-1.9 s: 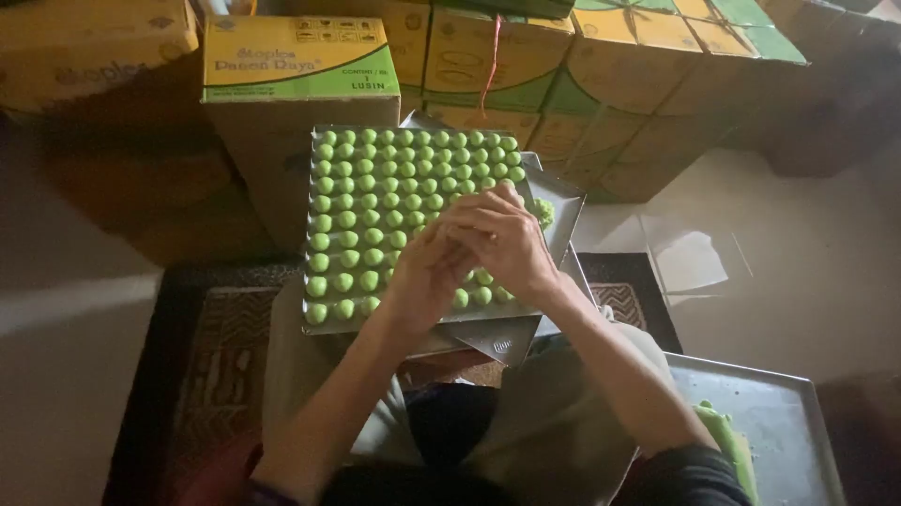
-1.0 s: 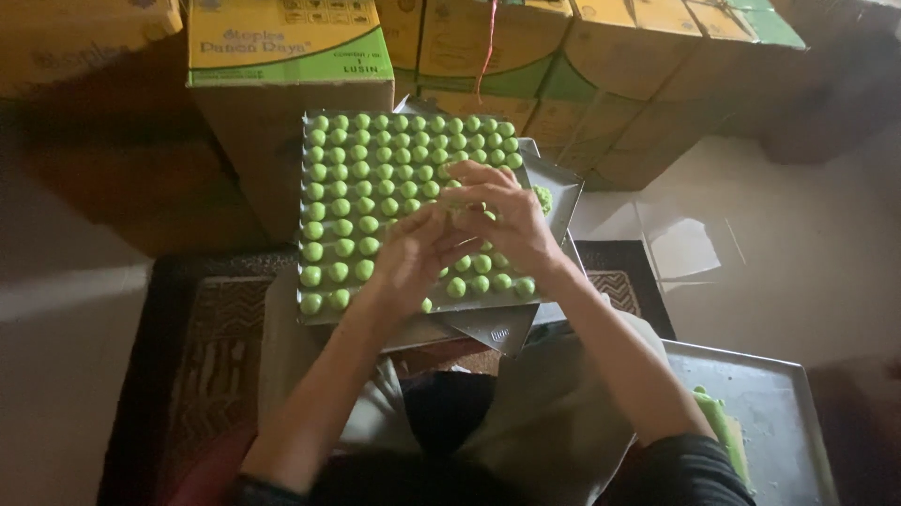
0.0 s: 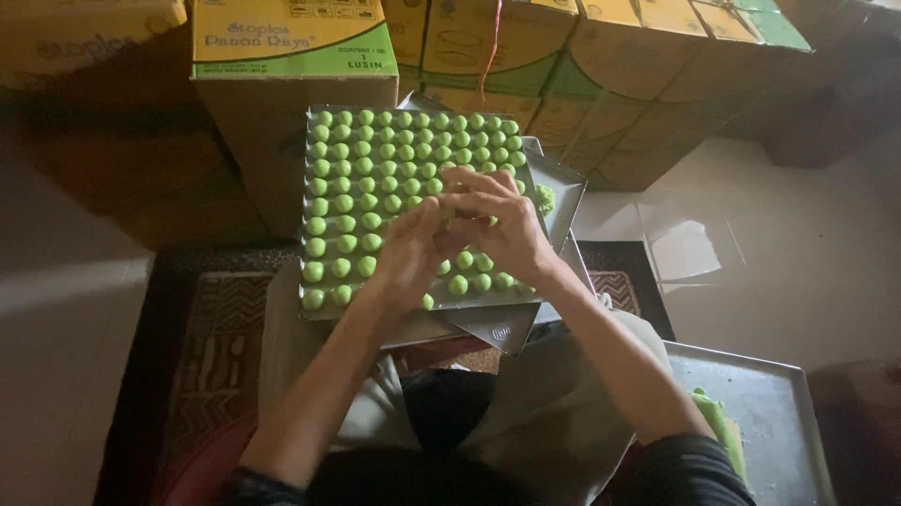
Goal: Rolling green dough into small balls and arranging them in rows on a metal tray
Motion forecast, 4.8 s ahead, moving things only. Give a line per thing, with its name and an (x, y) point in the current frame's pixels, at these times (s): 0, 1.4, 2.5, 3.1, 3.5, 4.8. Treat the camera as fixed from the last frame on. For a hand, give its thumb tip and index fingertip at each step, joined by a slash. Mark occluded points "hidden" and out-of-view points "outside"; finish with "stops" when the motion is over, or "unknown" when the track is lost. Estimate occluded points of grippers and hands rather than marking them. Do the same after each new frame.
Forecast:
small green dough ball: (448, 214) hidden (447, 230) (459, 230) (450, 233) hidden
left hand: (437, 191)/(471, 187) (370, 175)/(438, 157) (435, 217)/(467, 206) (454, 215)/(476, 243) (412, 202)/(467, 201) (385, 190)/(448, 182)
right hand: (450, 223)/(439, 196) (421, 315)/(390, 251) (437, 247)/(444, 200) (439, 253)/(443, 210) (438, 249)/(437, 212) (413, 307)/(389, 247)

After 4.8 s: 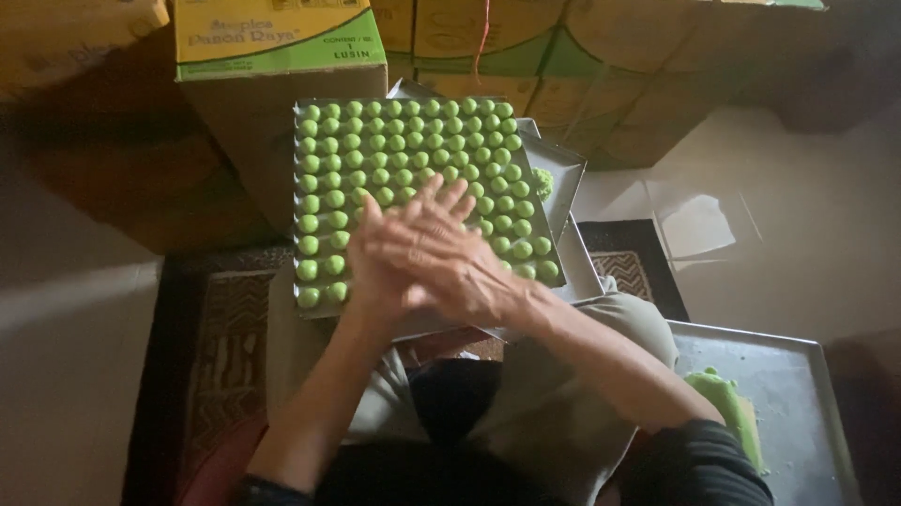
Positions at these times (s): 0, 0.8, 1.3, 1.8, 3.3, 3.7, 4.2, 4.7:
small green dough ball: hidden hidden (401, 228) (434, 225) (419, 272) stops
left hand: (368, 185)/(434, 172) (294, 185)/(361, 150) (343, 184)/(407, 166) (417, 214)/(442, 213) (328, 255)/(344, 231) stops
right hand: (402, 305)/(374, 244) (410, 274)/(382, 222) (410, 243)/(391, 220) (420, 246)/(415, 210) (432, 263)/(408, 268) (421, 278)/(404, 270) (421, 275)/(406, 273) (448, 238)/(420, 250)

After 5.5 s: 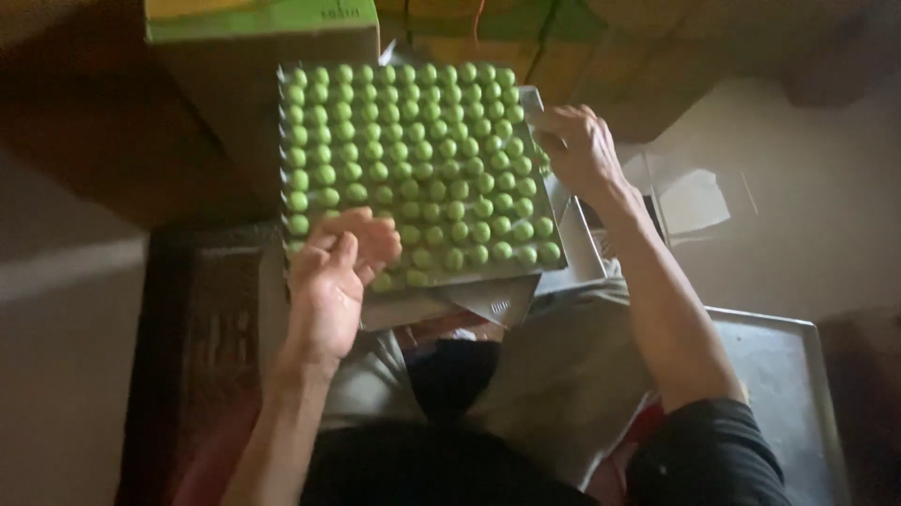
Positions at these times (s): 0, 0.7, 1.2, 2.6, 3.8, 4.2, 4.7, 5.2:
left hand: (349, 236)/(365, 210) (346, 240)/(364, 216) (344, 240)/(359, 216) (341, 243)/(354, 219) (423, 191)/(445, 171) (426, 193)/(441, 183) (420, 188)/(450, 178) (426, 187)/(452, 183)
right hand: (538, 135)/(527, 128) (536, 148)/(534, 153) (555, 159)/(550, 154) (565, 135)/(558, 131) (438, 191)/(430, 172) (431, 199)/(421, 179) (435, 202)/(422, 181) (446, 194)/(433, 179)

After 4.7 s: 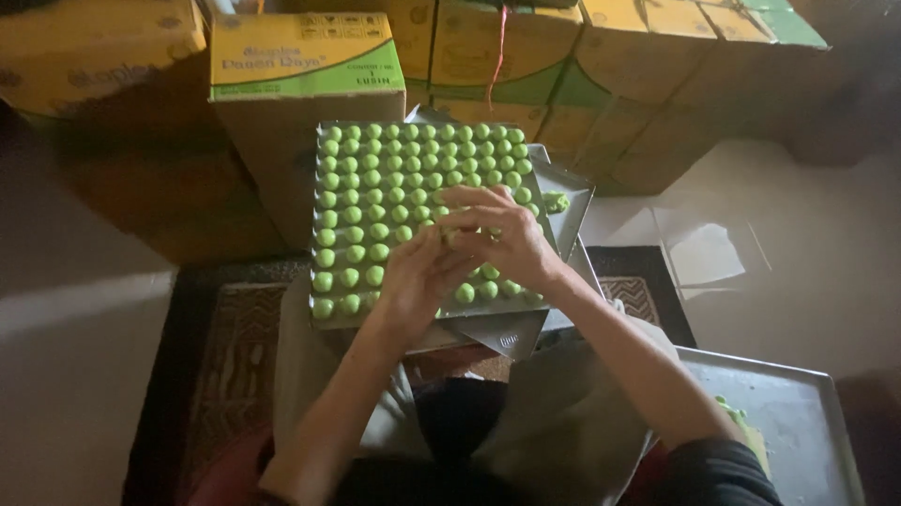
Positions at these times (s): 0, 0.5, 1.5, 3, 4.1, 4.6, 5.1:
left hand: (435, 226)/(462, 219) (440, 225)/(463, 223) (452, 232)/(463, 220) (424, 214)/(459, 209) (374, 201)/(440, 182) (337, 199)/(399, 170) (368, 209)/(431, 192)
right hand: (448, 238)/(437, 219) (458, 231)/(447, 219) (517, 171)/(518, 165) (458, 232)/(446, 207) (421, 295)/(402, 238) (420, 304)/(404, 257) (408, 328)/(385, 275)

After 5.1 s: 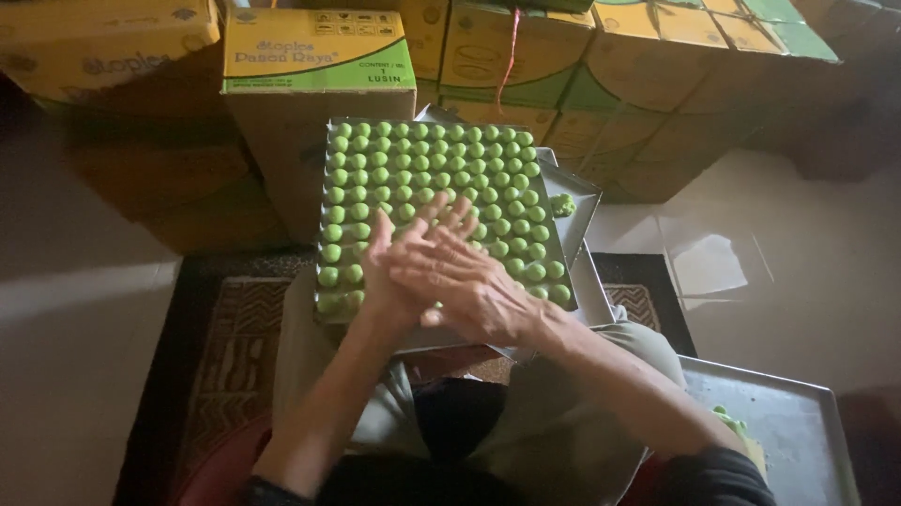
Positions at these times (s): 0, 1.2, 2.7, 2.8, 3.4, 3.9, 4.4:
left hand: (378, 205)/(441, 191) (429, 232)/(461, 227) (455, 241)/(474, 249) (450, 240)/(470, 251) (399, 214)/(455, 206) (349, 205)/(417, 176) (383, 212)/(445, 200)
right hand: (415, 325)/(393, 272) (443, 255)/(443, 228) (444, 265)/(431, 230) (445, 261)/(431, 232) (430, 279)/(428, 236) (425, 316)/(402, 273) (413, 310)/(396, 273)

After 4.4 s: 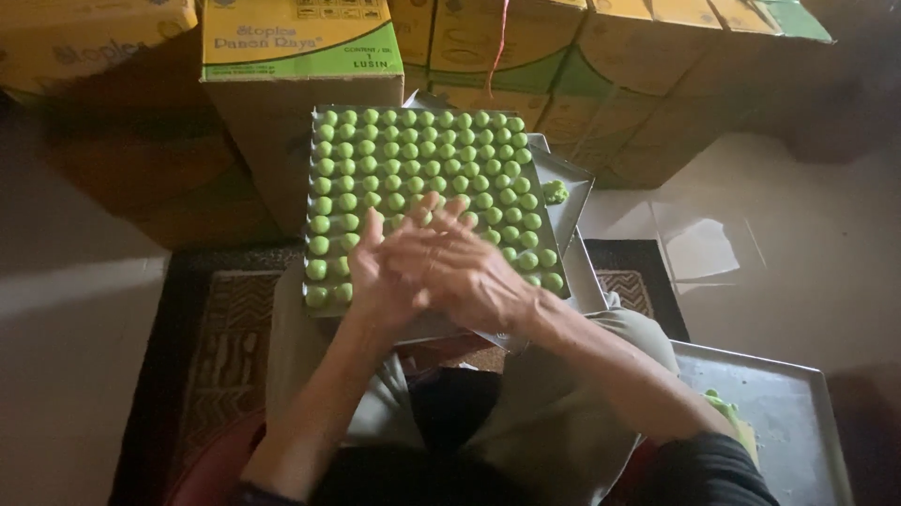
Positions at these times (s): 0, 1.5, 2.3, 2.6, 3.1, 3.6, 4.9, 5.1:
small green dough ball: hidden (455, 252) (453, 269) (459, 259) (479, 255) (475, 263) (489, 254) (489, 254)
left hand: (370, 203)/(435, 188) (385, 224)/(407, 202) (424, 283)/(430, 277) (448, 290)/(452, 281) (453, 297)/(456, 271) (438, 299)/(440, 290) (451, 294)/(457, 277) (454, 286)/(463, 266)
right hand: (403, 303)/(385, 265) (464, 261)/(450, 235) (457, 279)/(449, 267) (468, 271)/(457, 259) (475, 269)/(469, 250) (460, 279)/(460, 266) (586, 171)/(565, 157) (585, 167)/(574, 170)

